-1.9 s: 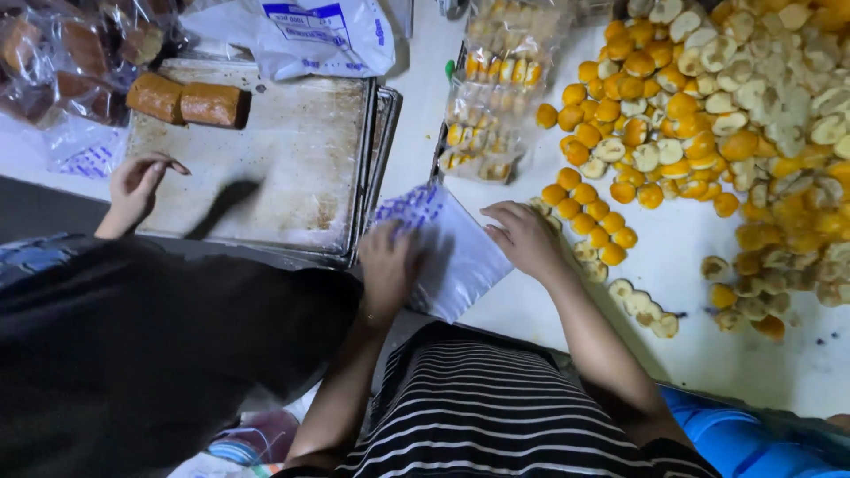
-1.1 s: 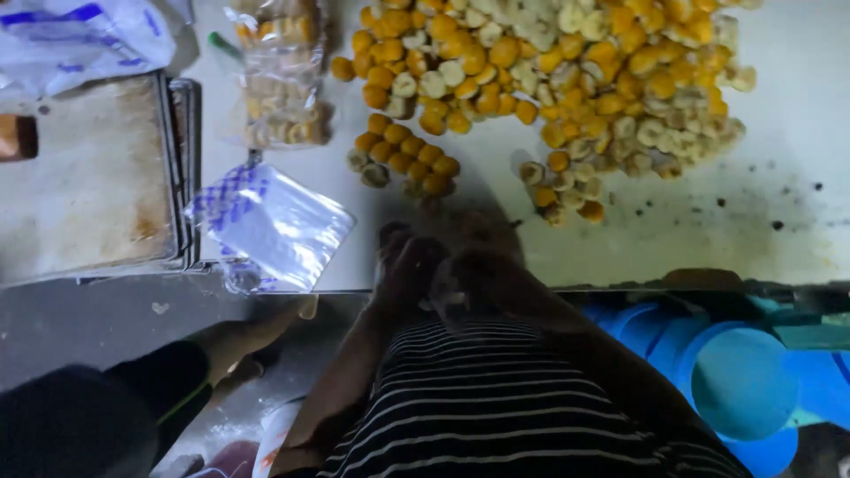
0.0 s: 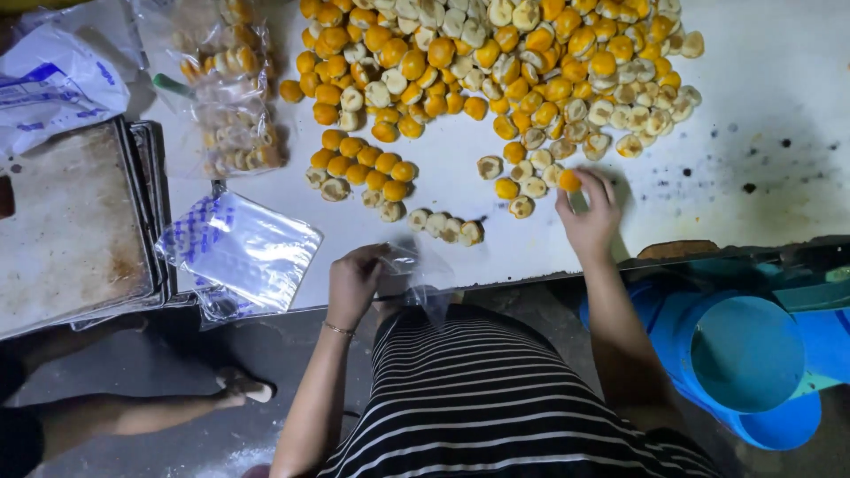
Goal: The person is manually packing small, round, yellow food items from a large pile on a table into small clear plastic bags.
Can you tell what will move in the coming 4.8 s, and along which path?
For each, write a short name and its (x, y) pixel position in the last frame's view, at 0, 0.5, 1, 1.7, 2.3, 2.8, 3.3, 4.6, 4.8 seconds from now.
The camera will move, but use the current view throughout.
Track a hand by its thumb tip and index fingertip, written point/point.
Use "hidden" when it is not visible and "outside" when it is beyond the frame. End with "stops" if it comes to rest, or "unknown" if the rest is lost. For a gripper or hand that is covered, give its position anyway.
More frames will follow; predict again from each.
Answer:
clear plastic bag: (418, 276) (415, 270) (419, 271) (432, 278) (458, 281) (494, 258) hidden (459, 277) (424, 260)
stack of round yellow biscuits: (568, 181) (547, 182) (557, 177) (575, 164) (531, 167) (511, 248) hidden (445, 283) (409, 275)
left hand: (385, 262)/(389, 256) (376, 257)/(386, 251) (376, 257)/(385, 253) (396, 272)/(407, 267) (429, 276)/(449, 265) (504, 235)/(514, 229) (558, 255)/(555, 254) (434, 230)/(443, 246) (396, 222)/(400, 228)
right hand: (560, 192)/(568, 176) (544, 190)/(550, 174) (549, 191)/(567, 167) (567, 170)/(592, 150) (523, 181)/(536, 158) (520, 264)/(504, 230) (534, 274)/(516, 224) (446, 251)/(446, 247) (447, 236)/(429, 223)

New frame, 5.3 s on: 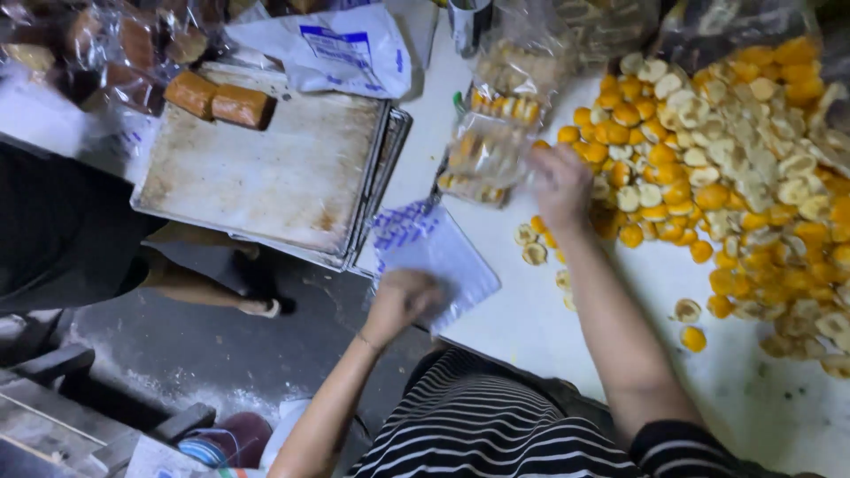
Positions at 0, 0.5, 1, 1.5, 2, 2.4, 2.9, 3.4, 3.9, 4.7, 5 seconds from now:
clear plastic bag: (489, 151) (477, 173) stops
clear plastic bag: (445, 266) (459, 285) (580, 390) (562, 353) (551, 368) (547, 350) (534, 335) (536, 342) (553, 372) (540, 366) (536, 356)
stack of round yellow biscuits: hidden hidden hidden hidden (714, 265) (707, 276) (667, 258) (657, 277) (681, 294) (704, 299) (688, 289)
left hand: (431, 292)/(431, 281) (463, 269)/(457, 266) (623, 350)/(612, 342) (549, 339)/(553, 332) (535, 349)/(541, 343) (528, 335)/(535, 330) (521, 304)/(531, 305) (521, 315)/(536, 317) (538, 352)/(546, 350) (524, 346)/(531, 342) (518, 334)/(527, 331)
right hand: (528, 165)/(521, 164) (481, 252)/(487, 223) (596, 366)/(593, 366) (689, 309)/(707, 295) (696, 268)/(716, 264) (679, 270)/(697, 264) (646, 258)/(669, 250) (645, 275)/(676, 268) (660, 285)/(690, 284) (691, 308)/(704, 291) (690, 306)/(693, 289)

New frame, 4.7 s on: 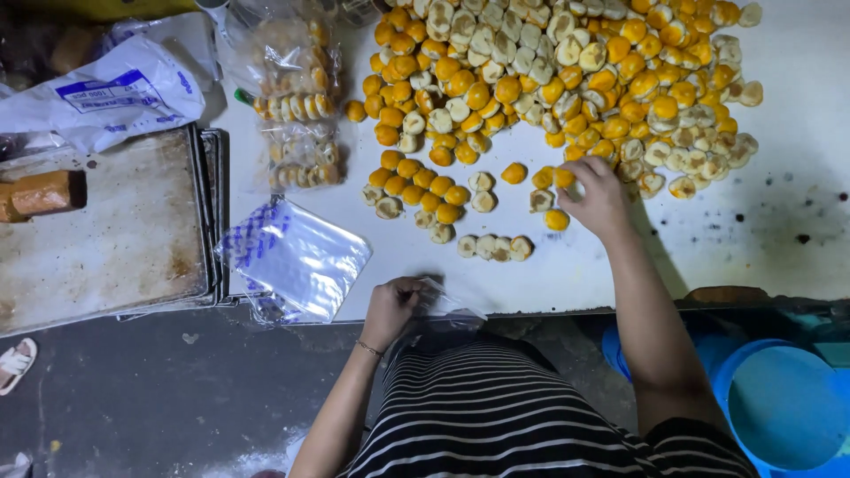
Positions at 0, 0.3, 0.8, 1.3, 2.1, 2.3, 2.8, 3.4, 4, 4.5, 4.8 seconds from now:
clear plastic bag: (449, 304) (440, 297) (450, 300) (475, 308) (451, 305) (440, 296) (440, 290) (455, 308) (463, 317) (446, 289) (436, 273)
stack of round yellow biscuits: (564, 178) (545, 175) (545, 174) (571, 215) (514, 168) (518, 195) (515, 209) (491, 194) (514, 194) (449, 254) (409, 291)
left hand: (421, 293)/(428, 287) (411, 285)/(419, 279) (422, 291)/(429, 285) (443, 298)/(449, 294) (423, 289)/(437, 282) (410, 281)/(427, 274) (407, 277)/(425, 269) (431, 295)/(444, 283) (440, 294)/(450, 281) (434, 283)/(447, 259) (400, 252)/(406, 263)
right hand: (560, 191)/(560, 171) (554, 190)/(548, 173) (544, 184)/(551, 171) (554, 220)/(579, 206) (510, 183)/(518, 166) (505, 205)/(520, 190) (512, 216)/(521, 205) (490, 205)/(503, 188) (502, 222)/(525, 183) (442, 307)/(426, 282) (433, 269)/(433, 244)

